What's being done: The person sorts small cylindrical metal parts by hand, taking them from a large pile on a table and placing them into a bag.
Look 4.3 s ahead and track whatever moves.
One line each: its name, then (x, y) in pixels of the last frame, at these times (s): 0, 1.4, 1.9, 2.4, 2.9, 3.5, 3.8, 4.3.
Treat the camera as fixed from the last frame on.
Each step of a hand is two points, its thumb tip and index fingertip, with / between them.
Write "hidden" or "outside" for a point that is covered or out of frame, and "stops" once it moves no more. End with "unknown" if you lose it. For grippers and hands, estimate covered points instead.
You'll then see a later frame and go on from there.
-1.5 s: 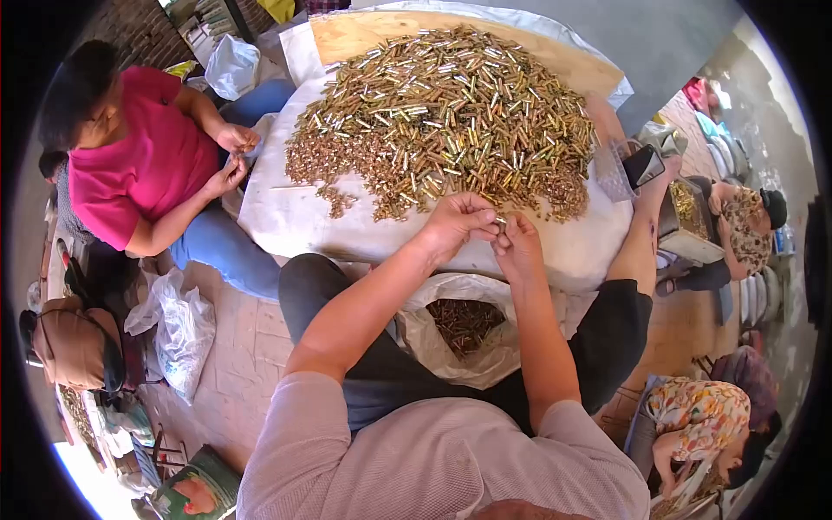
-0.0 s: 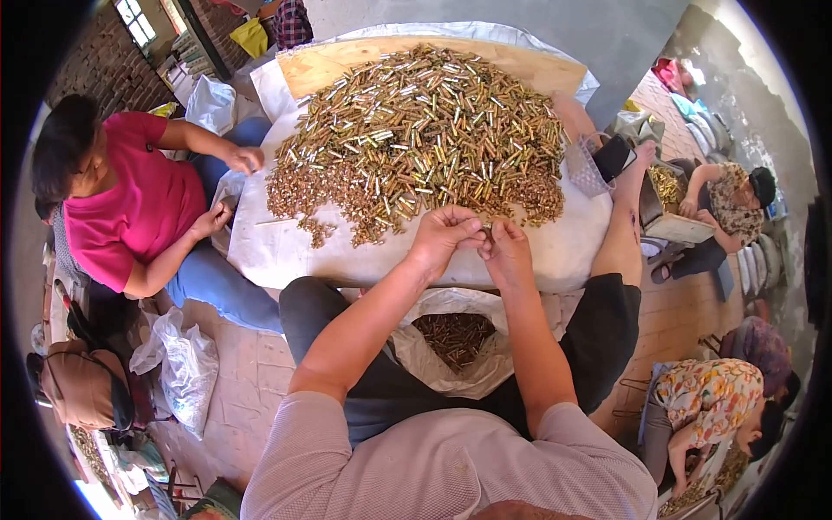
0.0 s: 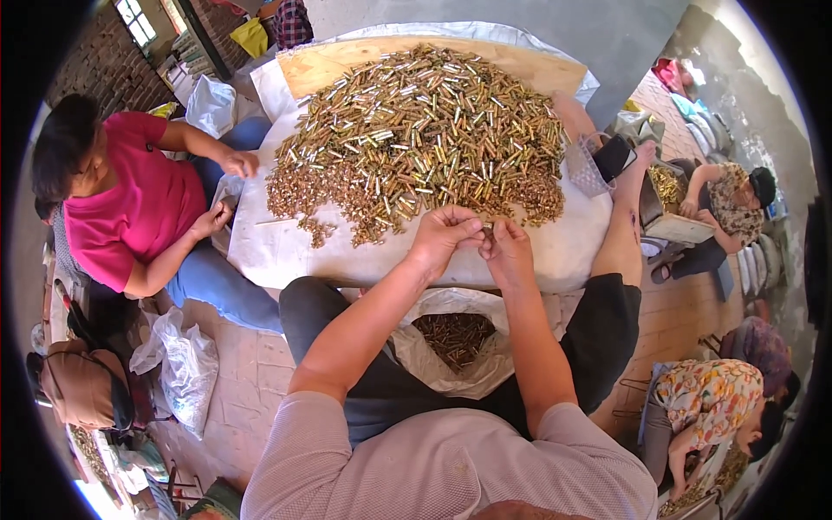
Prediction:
small brass-colored metal sleeve: hidden hidden hidden hidden (468, 223) (484, 232) (487, 237) (498, 241)
left hand: (476, 220)/(476, 219) (448, 210)/(442, 201) (430, 228)/(430, 217) (428, 210)/(428, 201) (467, 230)/(471, 219) (477, 220)/(479, 217) (479, 225)/(481, 222) (488, 231)/(491, 227)
right hand: (497, 220)/(492, 220) (452, 327)/(446, 320) (467, 268)/(470, 262) (472, 247)/(473, 241) (489, 241)/(485, 239) (499, 241)/(494, 237) (501, 240)/(495, 237) (504, 243)/(504, 242)

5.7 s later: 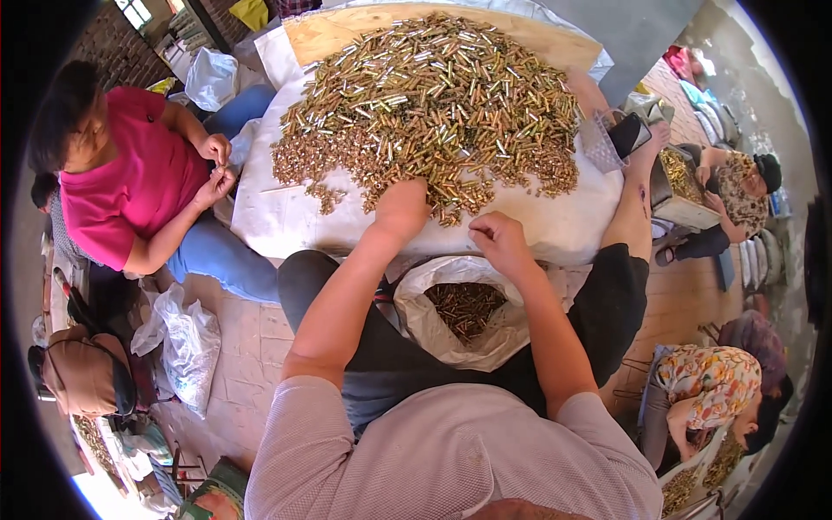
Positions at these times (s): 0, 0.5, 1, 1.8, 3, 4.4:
left hand: (425, 206)/(419, 200) (417, 199)/(419, 184) (436, 186)/(437, 177) (464, 194)/(462, 193) (475, 203)/(474, 202) (444, 185)/(445, 182)
right hand: (472, 234)/(473, 230) (456, 227)/(458, 227) (467, 225)/(467, 218) (489, 209)/(489, 203) (497, 204)/(491, 205) (462, 218)/(461, 214)

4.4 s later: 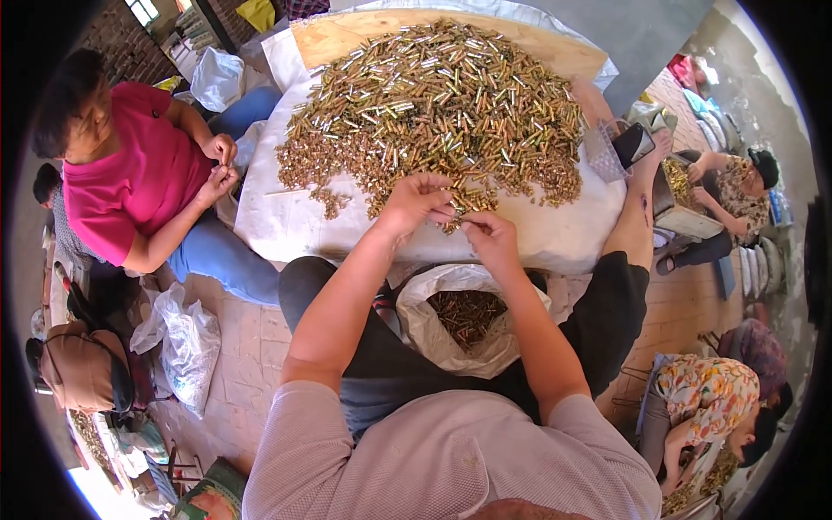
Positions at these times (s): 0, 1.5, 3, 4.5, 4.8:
small brass-colored metal sleeve: (458, 217) (479, 217) (468, 213) (460, 278) hidden
left hand: (449, 193)/(450, 190) (469, 203)/(469, 204) (459, 203)/(460, 196) (435, 207)/(436, 198) (431, 210)/(434, 202)
right hand: (466, 226)/(465, 222) (491, 215)/(488, 213) (481, 215)/(480, 211) (470, 254)/(467, 253) (467, 232)/(467, 226)

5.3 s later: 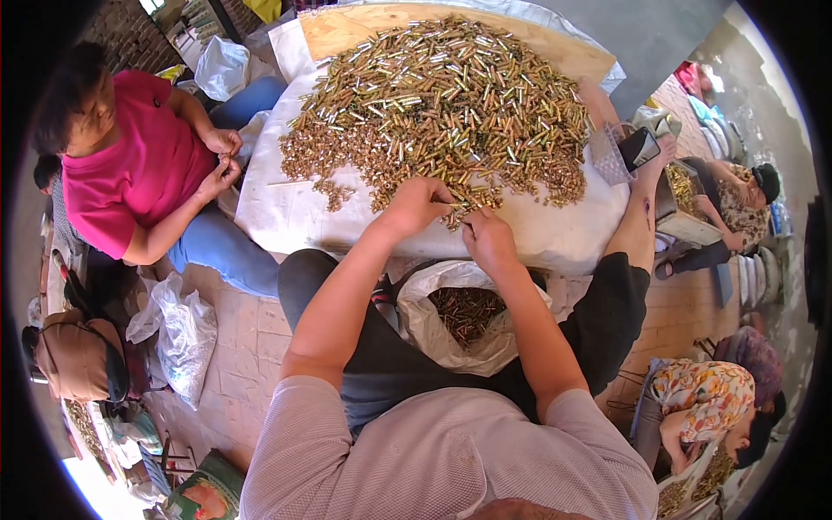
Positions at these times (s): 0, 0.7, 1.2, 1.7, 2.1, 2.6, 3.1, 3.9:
small brass-colored metal sleeve: (455, 208) (470, 208) (474, 212) (475, 212) (477, 212) (477, 212) (485, 216) hidden
left hand: (446, 211)/(447, 203) (459, 213)/(459, 208) (465, 217)/(464, 213) (465, 216)/(464, 213) (467, 217)/(465, 214) (469, 218)/(468, 213) (478, 217)/(479, 214) (445, 215)/(449, 208)
right hand: (469, 226)/(469, 222) (491, 209)/(488, 205) (486, 215)/(483, 206) (490, 216)/(489, 206) (487, 217)/(487, 208) (488, 217)/(486, 211) (499, 212)/(492, 211) (472, 227)/(474, 219)

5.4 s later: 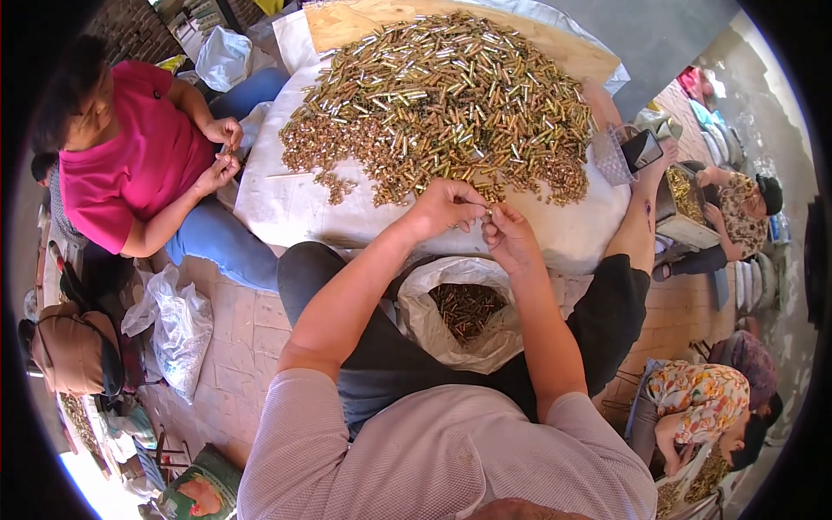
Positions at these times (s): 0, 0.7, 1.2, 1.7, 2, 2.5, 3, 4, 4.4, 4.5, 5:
small brass-colored metal sleeve: hidden hidden hidden (485, 205) (486, 208) (491, 211) (468, 240) hidden hidden hidden hidden
left hand: (483, 208)/(485, 208) (442, 202)/(443, 199) (457, 203)/(459, 195) (477, 207)/(482, 204) (479, 208)/(484, 205) (484, 210)/(486, 207) (464, 196)/(460, 196) (454, 213)/(451, 210) (472, 209)/(476, 205) stops
right hand: (497, 206)/(490, 204) (477, 220)/(475, 215) (491, 205)/(488, 205) (499, 201)/(495, 203) (498, 202)/(495, 206) (500, 203)/(495, 209) (482, 229)/(482, 234) (487, 211)/(485, 211) (501, 202)/(497, 202) stops

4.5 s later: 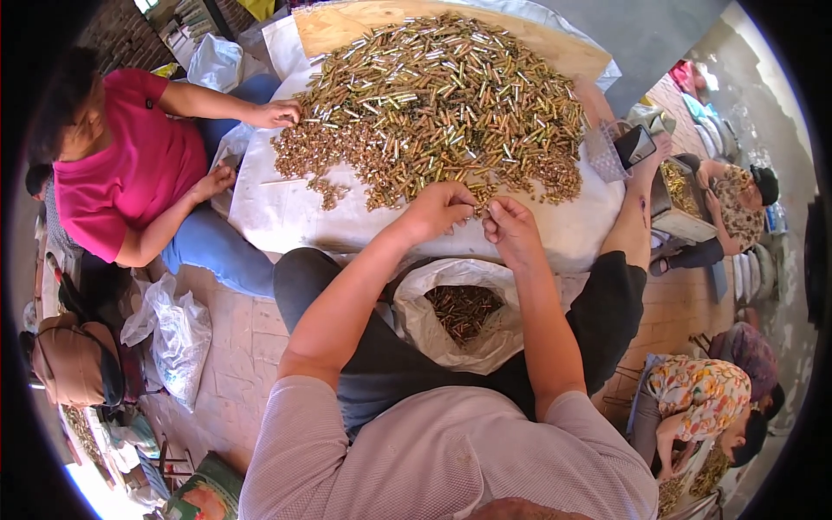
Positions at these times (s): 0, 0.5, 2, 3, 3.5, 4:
left hand: (470, 211)/(473, 207) (472, 209)/(474, 206) (442, 188)/(439, 183) (467, 202)/(469, 197) (473, 198)/(478, 188) (475, 196)/(476, 191)
right hand: (495, 203)/(491, 204) (494, 204)/(491, 205) (466, 225)/(467, 221) (476, 210)/(474, 212) (490, 201)/(486, 205) (494, 199)/(489, 204)

